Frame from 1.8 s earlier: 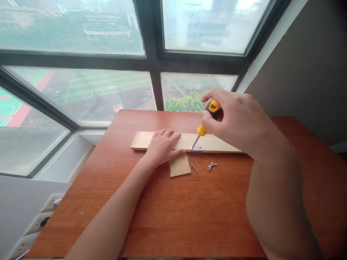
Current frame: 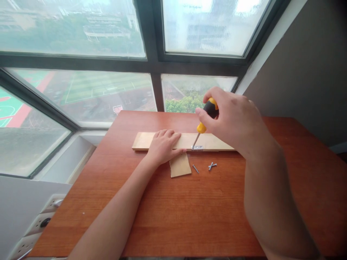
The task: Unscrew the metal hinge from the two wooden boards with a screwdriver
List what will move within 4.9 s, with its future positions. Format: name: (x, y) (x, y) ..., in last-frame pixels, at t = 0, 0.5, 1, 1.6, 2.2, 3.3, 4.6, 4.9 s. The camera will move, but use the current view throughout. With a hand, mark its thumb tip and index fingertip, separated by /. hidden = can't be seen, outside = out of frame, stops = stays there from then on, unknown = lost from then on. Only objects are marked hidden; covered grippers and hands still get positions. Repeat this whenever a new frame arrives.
right hand: (204, 111)/(203, 104) (202, 110)/(201, 104) (202, 111)/(199, 100) (203, 115)/(198, 102) (200, 114)/(199, 105) (206, 112)/(200, 108) (203, 108)/(203, 105) (200, 118)/(198, 109)

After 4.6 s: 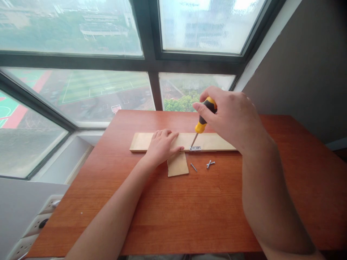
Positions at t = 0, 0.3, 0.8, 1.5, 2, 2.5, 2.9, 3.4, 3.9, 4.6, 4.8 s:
yellow and black screwdriver: (202, 123) (199, 125) (200, 124) (226, 114) (211, 147) (210, 145) (215, 150) (210, 146) (209, 148) (209, 152) (208, 152)
metal hinge: (196, 148) (196, 148) (196, 148) (196, 148) (194, 150) (192, 151) (198, 155) (198, 151) (196, 154) stops
left hand: (183, 147)/(179, 135) (183, 147)/(179, 135) (183, 147)/(179, 135) (183, 148)/(178, 135) (183, 147)/(178, 135) (183, 148)/(178, 136) (184, 148)/(178, 136) (194, 152)/(196, 149) (193, 152)/(193, 156) (196, 156)/(195, 158) (196, 156)/(194, 159)
right hand: (200, 107)/(201, 103) (197, 116)/(195, 107) (197, 111)/(197, 103) (225, 104)/(232, 59) (191, 148)/(200, 153) (195, 146)/(196, 148) (200, 150)/(202, 154) (200, 147)/(200, 149) (202, 150)/(201, 153) (201, 154)/(201, 156) (202, 155)/(201, 157)

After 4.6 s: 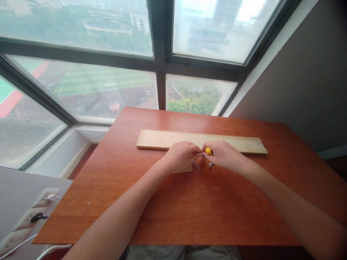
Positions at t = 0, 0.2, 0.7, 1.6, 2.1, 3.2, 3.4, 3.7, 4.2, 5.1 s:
yellow and black screwdriver: (211, 152) (211, 152) (212, 153) (214, 154) (214, 154) (220, 157) (245, 152) (245, 144) (230, 150) (225, 152)
long wooden board: (200, 142) (200, 142) (200, 142) (200, 142) (200, 142) (200, 142) (200, 142) (200, 142) (204, 142) (153, 128)
metal hinge: (201, 154) (201, 155) (201, 154) (202, 157) (202, 159) (201, 162) stops
left hand: (200, 155)/(198, 157) (199, 155)/(197, 158) (198, 155)/(197, 157) (199, 156)/(197, 161) (199, 156)/(196, 160) (198, 156)/(193, 158) (194, 150)/(191, 154) (185, 141)/(185, 143) (189, 145)/(188, 134) (147, 133)/(143, 124)
right hand: (205, 154)/(204, 156) (205, 154)/(204, 156) (205, 155)/(204, 157) (208, 155)/(205, 156) (208, 155)/(207, 157) (215, 158)/(210, 155) (234, 142)/(230, 136) (263, 125)/(258, 129) (236, 152)/(226, 145) (227, 153)/(222, 152)

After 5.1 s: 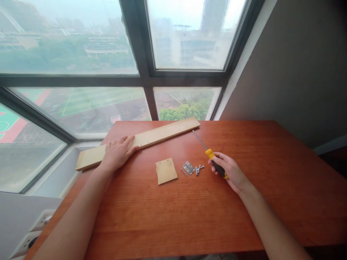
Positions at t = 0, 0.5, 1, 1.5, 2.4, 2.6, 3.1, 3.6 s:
small square wooden board: (166, 171) (166, 171) (166, 171) (165, 170) (163, 169) (160, 168) (153, 166) (131, 167)
left hand: (138, 145)/(135, 137) (135, 147)/(131, 137) (199, 190)/(207, 174) (203, 186)/(207, 169) (194, 179)/(199, 163) (191, 178)/(196, 162) (183, 174)/(187, 158) (163, 168)/(166, 153)
right hand: (213, 157)/(210, 157) (212, 158)/(209, 157) (211, 158)/(208, 157) (211, 158)/(207, 158) (210, 159)/(207, 159) (211, 159)/(207, 159) (210, 159)/(207, 159) (207, 162)/(204, 161)

